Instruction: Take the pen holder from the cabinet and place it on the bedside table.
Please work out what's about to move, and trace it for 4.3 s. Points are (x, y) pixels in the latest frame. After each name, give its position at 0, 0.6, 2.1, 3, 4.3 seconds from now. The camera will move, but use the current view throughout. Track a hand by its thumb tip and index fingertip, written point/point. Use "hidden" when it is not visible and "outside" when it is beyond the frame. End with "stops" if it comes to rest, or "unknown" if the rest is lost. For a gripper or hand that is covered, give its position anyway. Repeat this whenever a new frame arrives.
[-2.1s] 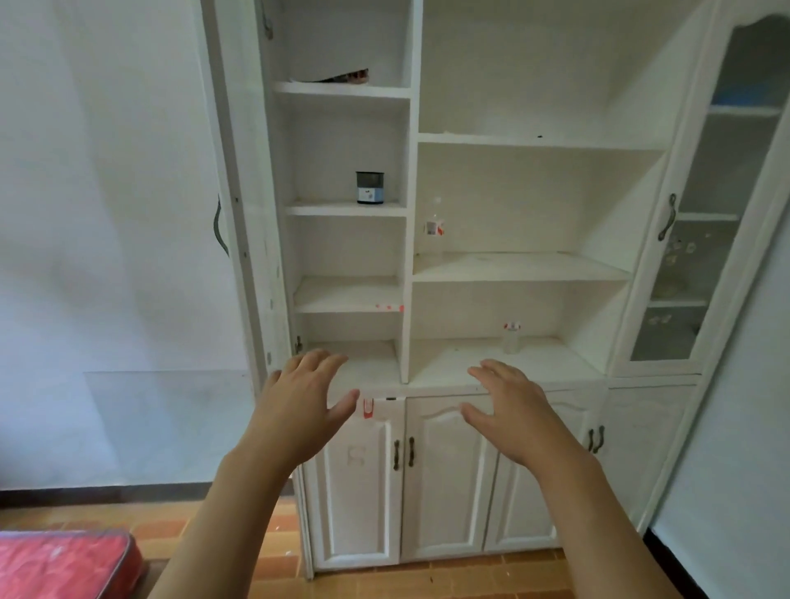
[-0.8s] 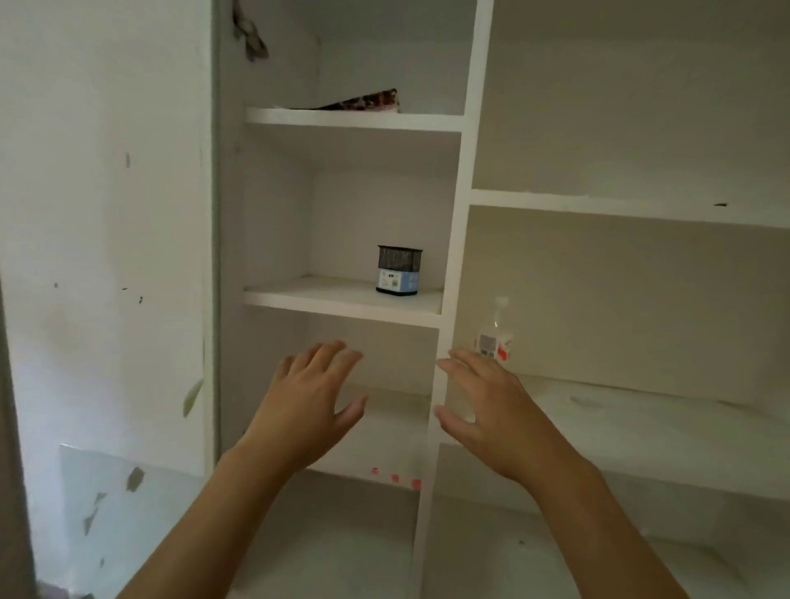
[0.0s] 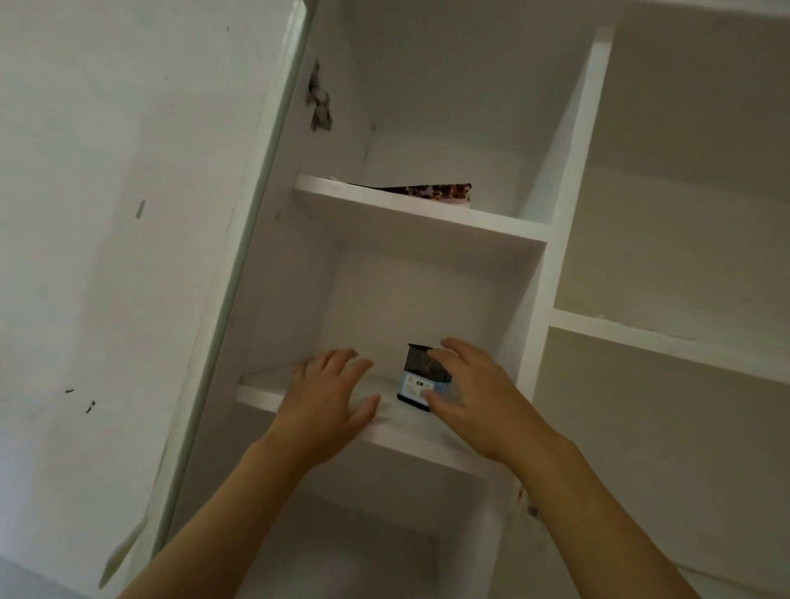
black mesh pen holder with blue label: (422, 377) (420, 383) (421, 385) (451, 431) hidden
left hand: (375, 394)/(370, 363) (369, 399)/(365, 393) (367, 400)/(363, 397) (362, 446)/(341, 410) unknown
right hand: (428, 387)/(430, 345) (399, 361)/(410, 333) (400, 357)/(412, 354) (431, 398)/(428, 348) unknown

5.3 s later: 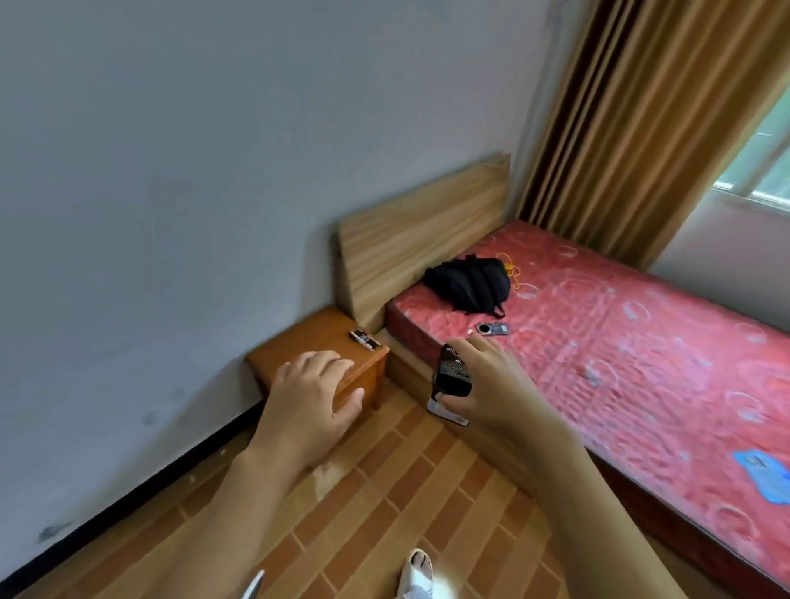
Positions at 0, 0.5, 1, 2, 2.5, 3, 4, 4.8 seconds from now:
black mesh pen holder with blue label: (451, 387) (404, 293) (379, 256) (353, 280) (351, 309) (346, 318) stops
left hand: (358, 386)/(349, 365) (341, 287)/(330, 280) (319, 252)/(310, 249) (312, 273)/(310, 275) (316, 305)/(314, 304) (313, 319)/(310, 319) (322, 316)/(320, 314) (322, 315)/(320, 314)
right hand: (440, 394)/(447, 337) (399, 289)/(398, 254) (373, 251)/(371, 224) (347, 274)/(345, 261) (352, 306)/(339, 293) (349, 315)/(335, 304) (341, 316)/(335, 303) (341, 312)/(337, 300)

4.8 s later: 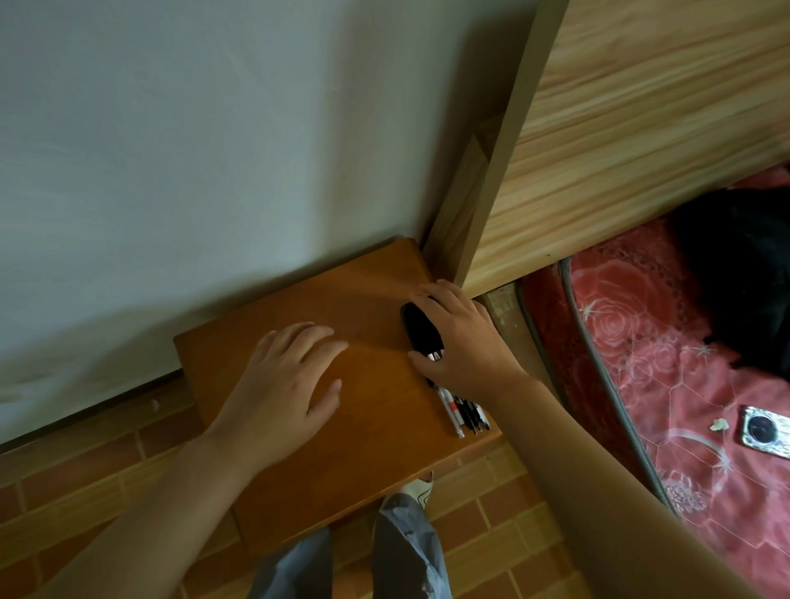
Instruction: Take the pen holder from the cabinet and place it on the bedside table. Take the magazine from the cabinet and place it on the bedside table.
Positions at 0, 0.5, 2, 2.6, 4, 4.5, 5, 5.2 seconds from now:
right hand: (410, 349)/(412, 291) (487, 384)/(503, 308) unknown

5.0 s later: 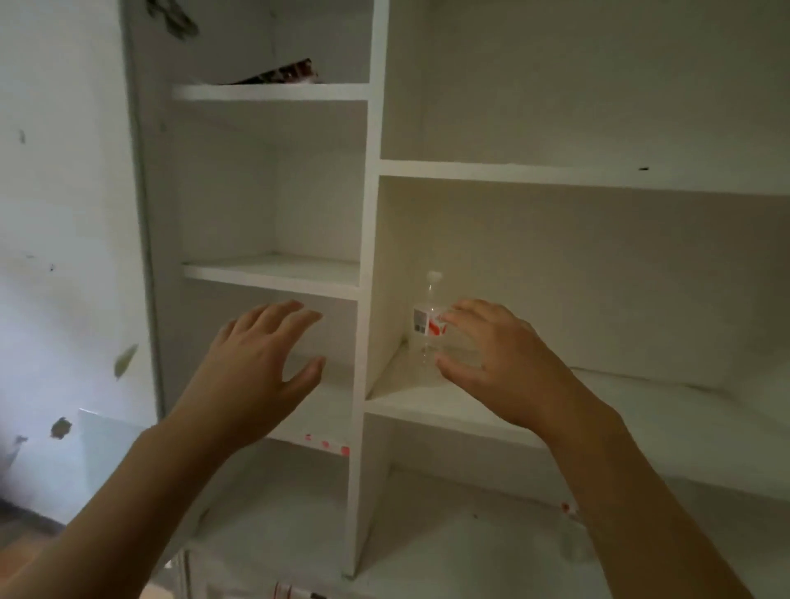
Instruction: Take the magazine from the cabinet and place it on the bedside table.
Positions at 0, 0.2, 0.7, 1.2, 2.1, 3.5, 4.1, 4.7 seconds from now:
magazine with red title and photo cover: (274, 77) (274, 77) (274, 77) (274, 77) (271, 85) (249, 64) (249, 70) (244, 74)
left hand: (325, 361)/(319, 311) (311, 335)/(302, 291) (254, 229)/(250, 190) (241, 140)/(237, 108) (253, 94)/(253, 102) (225, 96)/(230, 91) (220, 100)/(208, 73) (222, 98)/(203, 65)
right hand: (436, 352)/(439, 309) (406, 314)/(411, 272) (331, 216)/(331, 171) (285, 106)/(289, 61) (272, 81)/(306, 106) (276, 69)/(297, 89) (264, 88)/(288, 52) (260, 107)/(282, 45)

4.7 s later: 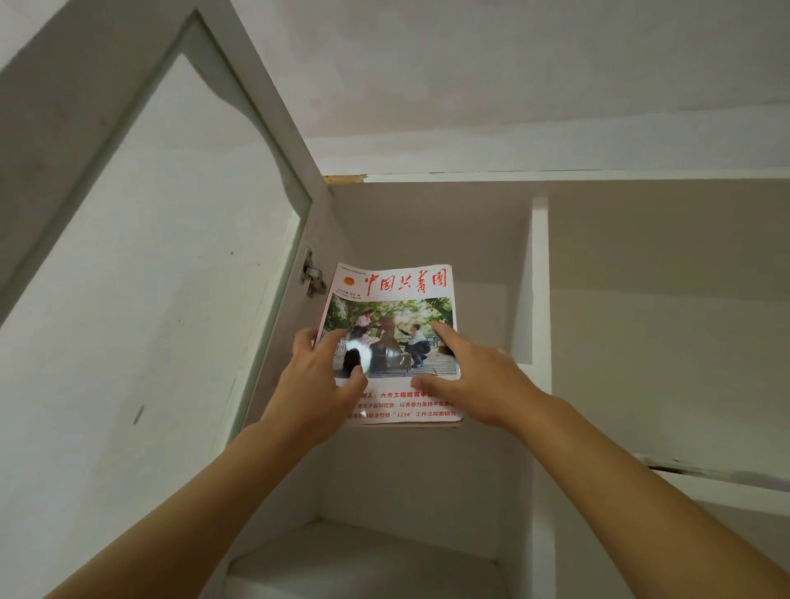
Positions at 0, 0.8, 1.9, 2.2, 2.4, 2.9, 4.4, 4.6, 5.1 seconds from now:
magazine with red title and photo cover: (390, 342) (438, 372) hidden hidden hidden hidden hidden hidden hidden
left hand: (362, 363)/(346, 328) (382, 405)/(356, 343) unknown
right hand: (409, 378)/(432, 319) (487, 426)/(490, 336) unknown

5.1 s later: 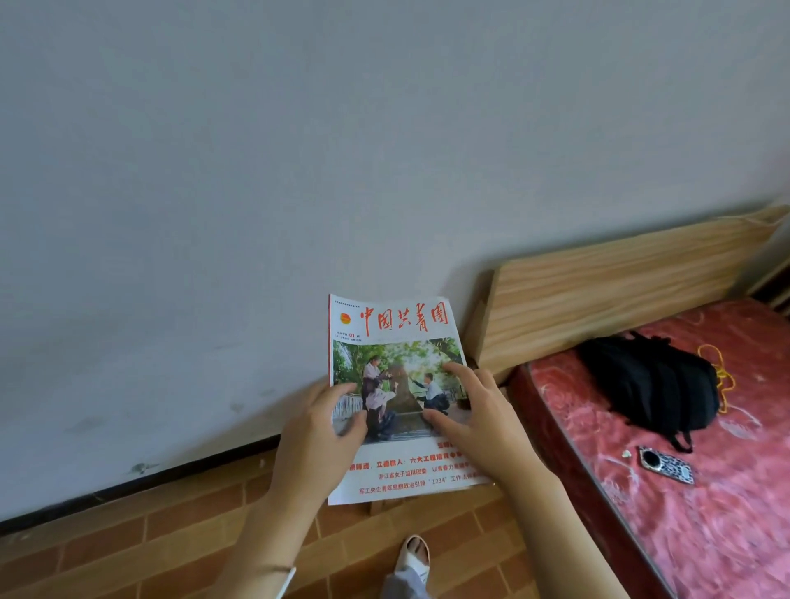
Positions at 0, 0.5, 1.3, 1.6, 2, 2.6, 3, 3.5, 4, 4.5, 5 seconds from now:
magazine with red title and photo cover: (400, 392) (421, 351) (419, 399) (423, 406) (422, 407) (424, 410) (431, 408) stops
left hand: (362, 414)/(355, 386) (398, 366)/(392, 351) (407, 421)/(403, 407) (405, 433)/(404, 421) (408, 425)/(408, 411) (402, 435)/(408, 412) (411, 434)/(415, 411) (412, 433)/(416, 412) (415, 419)/(414, 401) (395, 403)/(386, 385) (268, 509)/(246, 478)
right hand: (427, 407)/(446, 359) (442, 355)/(453, 328) (433, 404)/(443, 387) (439, 418)/(446, 399) (432, 426)/(437, 407) (435, 436)/(438, 414) (444, 432)/(446, 409) (445, 432)/(447, 410) (449, 423)/(451, 401) (422, 409)/(423, 385) (345, 476)/(336, 434)

